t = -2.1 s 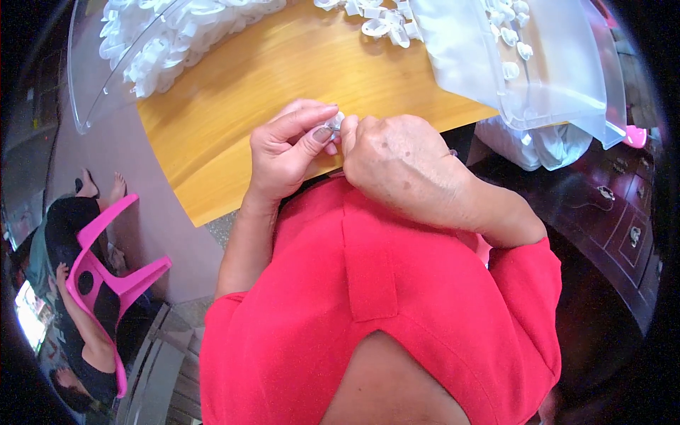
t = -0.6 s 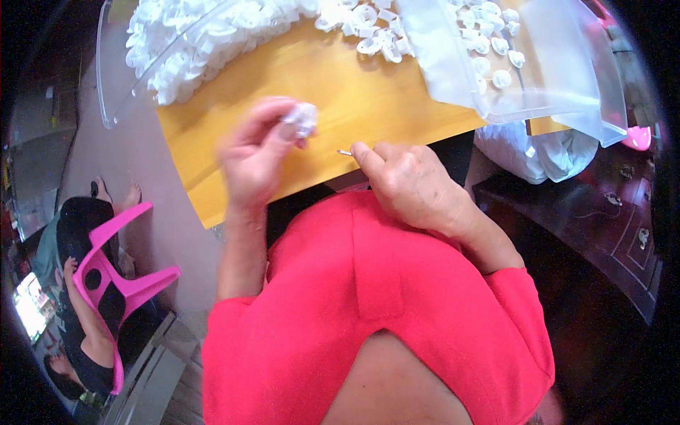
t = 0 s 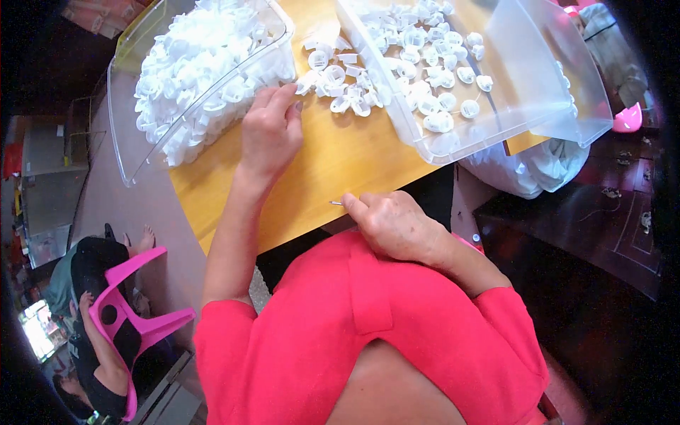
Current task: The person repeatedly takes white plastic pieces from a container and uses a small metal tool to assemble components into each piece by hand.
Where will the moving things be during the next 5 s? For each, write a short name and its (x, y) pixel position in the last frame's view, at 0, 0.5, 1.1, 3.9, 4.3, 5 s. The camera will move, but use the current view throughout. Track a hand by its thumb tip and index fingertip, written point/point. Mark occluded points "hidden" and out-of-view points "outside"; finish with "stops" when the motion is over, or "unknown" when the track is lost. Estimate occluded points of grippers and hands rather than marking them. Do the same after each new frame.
small metal tool: (337, 202) (350, 161) (325, 160) (327, 184) stops
round white plastic piece: (305, 83) (314, 138) (319, 182) (317, 185) (308, 176) (314, 182)
left hand: (294, 106)/(296, 92) (312, 153)/(311, 141) (315, 189)/(315, 167) (314, 192)/(316, 176) (304, 185)/(305, 164) (312, 191)/(311, 170)
right hand: (364, 222)/(362, 210) (355, 187)/(351, 162) (335, 185)/(321, 184) (356, 200)/(344, 188) (352, 200)/(340, 185) (345, 192)/(336, 192)

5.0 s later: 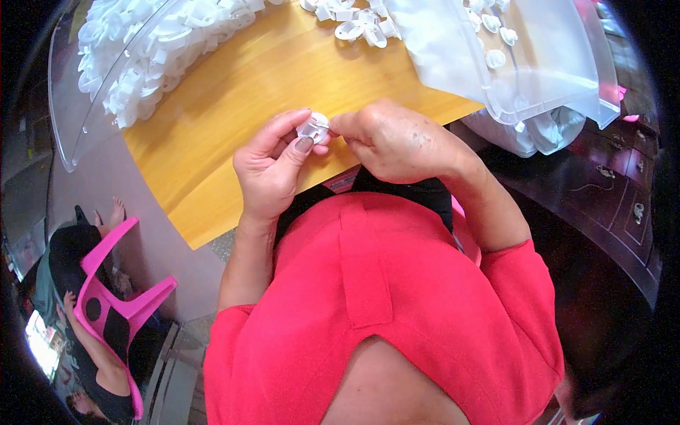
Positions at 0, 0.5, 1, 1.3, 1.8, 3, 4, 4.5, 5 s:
right hand: (353, 141)/(340, 141) (353, 159)/(343, 141) (357, 149)/(342, 134) (348, 153)/(345, 142) (339, 158)/(333, 140) (353, 153)/(340, 123) (350, 157)/(350, 141) (352, 154)/(351, 138) (353, 152)/(349, 133)

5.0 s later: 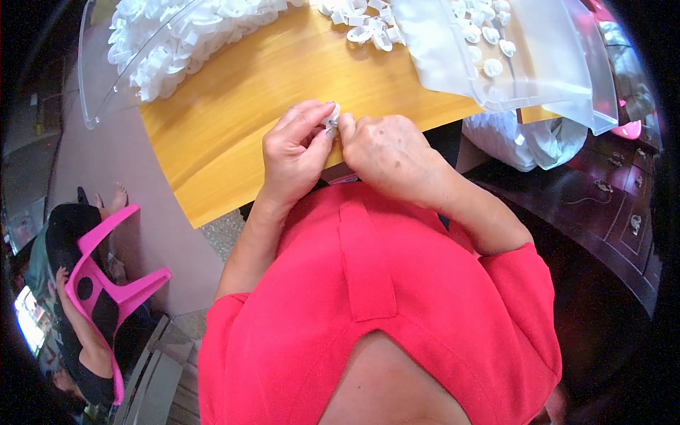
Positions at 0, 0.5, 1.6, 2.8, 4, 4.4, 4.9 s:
small metal tool: (335, 124) (358, 96) (357, 102) (360, 110) (358, 116) (356, 116) (364, 116)
round white plastic piece: (331, 119) (318, 109) (305, 102) (338, 90) (353, 115) (352, 112) outside
left hand: (326, 131)/(331, 108) (308, 125)/(309, 94) (295, 114)/(293, 91) (330, 101)/(328, 74) (345, 129)/(349, 101) (346, 126)/(350, 102) (149, 0)/outside
right hand: (356, 142)/(354, 125) (376, 115)/(357, 105) (375, 121)/(357, 105) (378, 127)/(368, 123) (372, 147)/(369, 140) (366, 151)/(367, 137) (380, 136)/(380, 137)

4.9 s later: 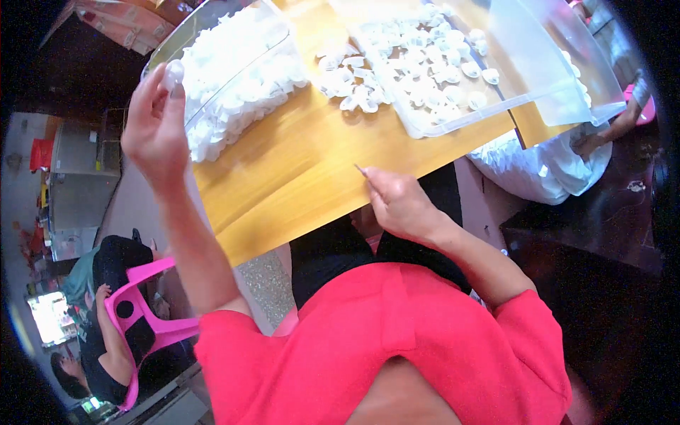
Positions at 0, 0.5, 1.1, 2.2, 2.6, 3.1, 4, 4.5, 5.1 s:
small metal tool: (360, 169) (361, 173) (367, 157) (348, 180) (349, 188) (348, 194) (353, 190) (357, 182) (356, 183)
round white plastic piece: hidden (323, 78) (358, 173) (334, 180) (336, 186) (337, 189) (344, 190) (341, 182) (345, 184)
left hand: (189, 89)/(174, 70) (333, 101)/(337, 87) (354, 176)/(351, 174) (333, 197)/(328, 166) (323, 188)/(331, 163) (320, 188)/(333, 171) (334, 193)/(345, 177) (334, 188)/(341, 167) (338, 190)/(345, 167)
right hand: (376, 184)/(377, 186) (373, 187)/(375, 188) (365, 182)/(364, 168) (376, 198)/(353, 180) (370, 206)/(349, 184) (374, 208)/(351, 188) (371, 198)/(355, 207) (380, 199)/(361, 182) (380, 202)/(362, 181)

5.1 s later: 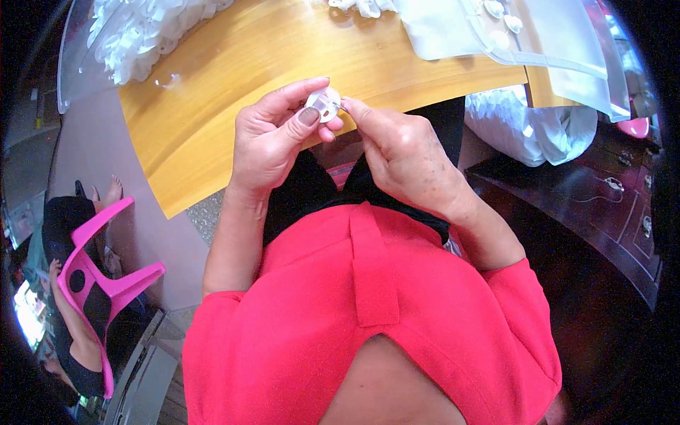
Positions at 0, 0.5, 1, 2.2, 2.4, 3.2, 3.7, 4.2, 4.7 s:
left hand: (314, 113)/(324, 83) (325, 123)/(336, 95) (313, 117)/(324, 88) (317, 117)/(315, 80) (320, 114)/(315, 80) (326, 118)/(318, 84) (332, 122)/(322, 89) (332, 126)/(337, 102) (313, 108)/(323, 85)
right hand: (369, 134)/(347, 103) (368, 144)/(356, 120) (366, 148)/(362, 129) (359, 130)/(344, 130) (356, 131)/(343, 131) (351, 132)/(343, 132) (351, 145)/(347, 127) (359, 143)/(367, 132) (381, 142)/(367, 123)

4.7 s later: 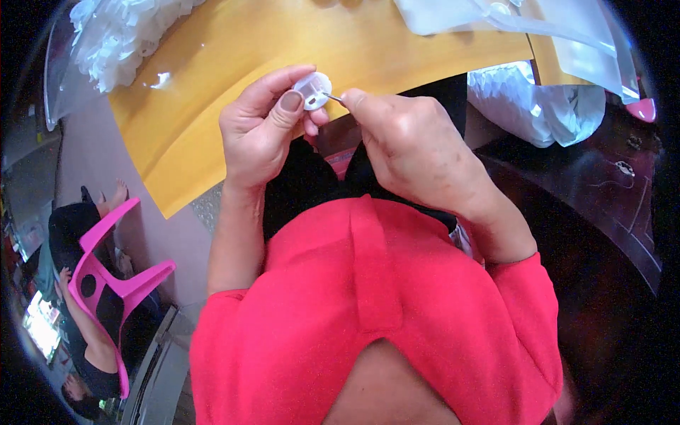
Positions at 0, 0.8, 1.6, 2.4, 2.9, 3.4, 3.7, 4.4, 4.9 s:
small metal tool: (333, 97) (337, 120) (334, 116) (337, 117) (358, 78) (357, 72) (368, 65) (382, 66) (355, 72)
round white plastic piece: (312, 91) (335, 113) (325, 106) (335, 110) hidden hidden hidden hidden hidden
round white plastic piece: outside outside outside outside outside outside (320, 3) (365, 96) (356, 109)
left hand: (298, 97)/(308, 70) (328, 111)/(344, 100) (303, 96)/(325, 84) (326, 105)/(333, 102) unknown
right hand: (376, 127)/(359, 108) (368, 146)/(363, 120) (369, 144)/(367, 130) (362, 138)/(367, 129) (379, 104)/(383, 94) (380, 96)/(373, 80) (383, 86)/(369, 67) (384, 92)/(375, 74) (380, 101)/(371, 95)

